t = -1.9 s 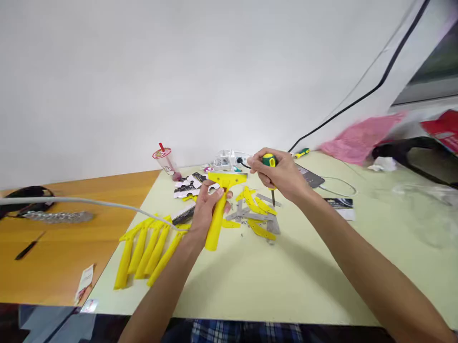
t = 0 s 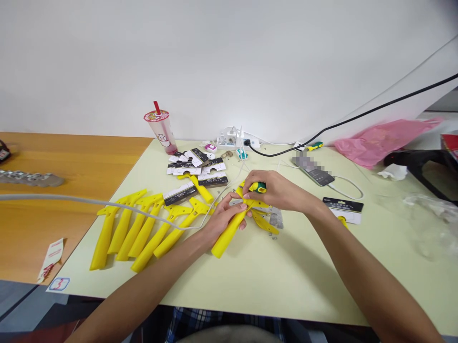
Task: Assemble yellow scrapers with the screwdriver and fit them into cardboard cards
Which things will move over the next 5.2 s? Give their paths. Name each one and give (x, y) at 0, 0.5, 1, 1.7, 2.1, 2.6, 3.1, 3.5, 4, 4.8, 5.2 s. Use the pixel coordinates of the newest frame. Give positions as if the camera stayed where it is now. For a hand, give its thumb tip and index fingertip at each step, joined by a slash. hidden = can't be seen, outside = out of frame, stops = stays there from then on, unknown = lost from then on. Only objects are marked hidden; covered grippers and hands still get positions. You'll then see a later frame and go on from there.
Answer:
green and yellow screwdriver: (262, 189) (260, 191) (261, 192) (260, 193) (258, 193) (259, 192) (290, 158) (274, 162) (255, 171) (252, 170) (256, 174)
right hand: (244, 195)/(244, 196) (246, 196)/(244, 198) (250, 198)/(244, 199) (249, 196)/(247, 200) (250, 195)/(249, 198) (246, 195)/(247, 198) (274, 164)/(274, 136) (262, 169)/(273, 148) (247, 178)/(250, 162) (248, 177)/(243, 156) (240, 182)/(248, 157)

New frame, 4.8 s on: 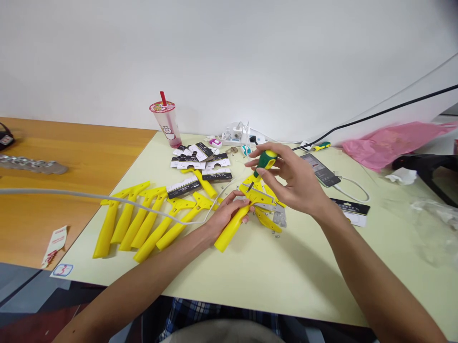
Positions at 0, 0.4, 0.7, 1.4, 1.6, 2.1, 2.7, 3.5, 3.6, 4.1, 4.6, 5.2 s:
green and yellow screwdriver: (263, 166) (265, 170) (263, 167) (265, 169) (264, 169) (263, 169) (264, 172) (261, 171) (260, 173) (259, 182) (262, 184) (262, 181)
right hand: (258, 173)/(254, 151) (248, 178)/(258, 152) (255, 175)/(252, 146) (257, 177)/(250, 152) (257, 180)/(250, 144) (260, 179)/(249, 151) (258, 178)/(251, 156) (258, 182)/(249, 158) (255, 181)/(247, 161) (260, 191)/(240, 174) (260, 195)/(251, 188) (259, 191)/(251, 180)

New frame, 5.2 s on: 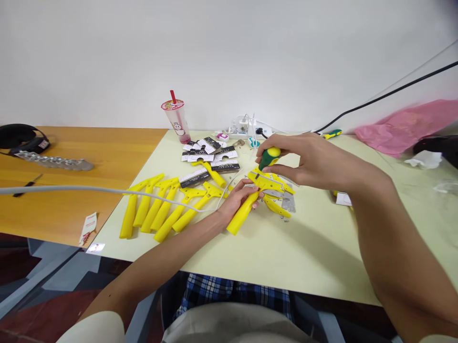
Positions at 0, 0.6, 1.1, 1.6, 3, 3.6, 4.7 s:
yellow plastic scraper: (249, 201) (249, 201) (249, 201) (249, 201) (248, 198) (244, 193) (244, 194)
green and yellow screwdriver: (267, 160) (268, 160) (268, 159) (267, 159) (273, 159) (260, 152) (261, 153)
left hand: (262, 187)/(253, 183) (263, 187)/(251, 184) (261, 187)/(251, 184) (260, 188)/(251, 184) (260, 187)/(248, 181) (253, 179)/(241, 176) (255, 180)/(242, 177)
right hand: (265, 169)/(257, 160) (266, 170)/(259, 159) (266, 169)/(258, 158) (264, 171)/(260, 158) (259, 167)/(278, 155) (246, 160)/(258, 147) (249, 165)/(257, 152)

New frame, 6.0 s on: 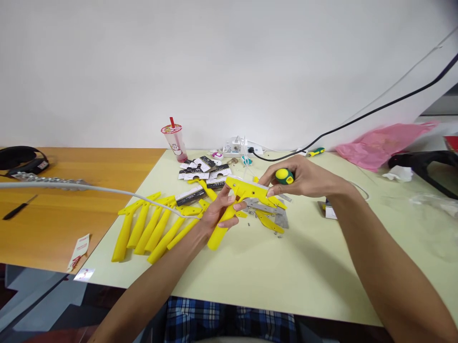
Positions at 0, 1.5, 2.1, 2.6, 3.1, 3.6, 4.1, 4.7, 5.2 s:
yellow plastic scraper: (231, 210) (222, 205) (225, 207) (226, 207) (226, 208) (226, 209) (227, 209) (227, 209) (223, 206)
green and yellow screwdriver: (285, 176) (250, 214) (322, 144) (276, 168) (254, 185) (254, 185) (254, 184) (254, 184) (270, 159)
left hand: (236, 197)/(234, 184) (227, 192)/(219, 189) (230, 194)/(222, 191) (231, 196)/(223, 191) (231, 196)/(225, 192) (232, 198)/(225, 193) (233, 198)/(225, 193) (232, 197)/(225, 192) (228, 195)/(220, 191)
right hand: (265, 195)/(258, 188) (252, 225)/(250, 226) (292, 134)/(293, 134) (257, 172)/(258, 174) (245, 190)/(244, 191) (246, 192)/(244, 193) (242, 192)/(245, 192) (242, 191)/(243, 191) (253, 161)/(255, 149)

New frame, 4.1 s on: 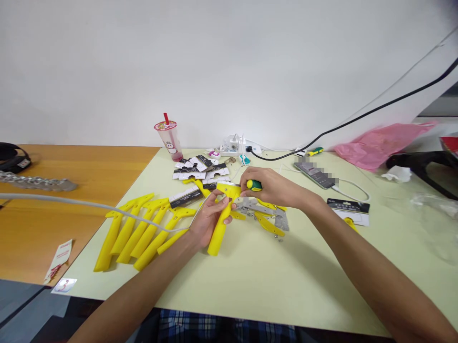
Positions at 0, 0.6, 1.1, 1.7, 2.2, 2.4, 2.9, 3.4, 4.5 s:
green and yellow screwdriver: (254, 185) (254, 184) (272, 157) (275, 154) (255, 165) (253, 166) stops
right hand: (240, 193)/(244, 193) (241, 192)/(242, 192) (254, 160)/(255, 147) (260, 163)/(274, 138) (244, 178)/(250, 156) (242, 179)/(249, 158) (242, 179)/(249, 157) (243, 177)/(238, 154) (243, 181)/(233, 148)

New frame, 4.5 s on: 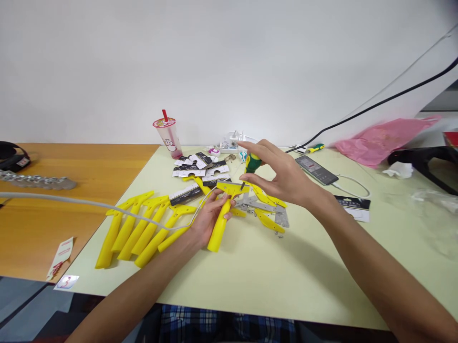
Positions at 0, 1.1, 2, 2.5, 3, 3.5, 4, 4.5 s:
right hand: (243, 178)/(233, 144) (244, 178)/(233, 143) (249, 179)/(232, 142) (247, 184)/(232, 145) (241, 186)/(228, 153) (244, 180)/(228, 155) (250, 177)/(230, 151) (249, 178)/(232, 145)

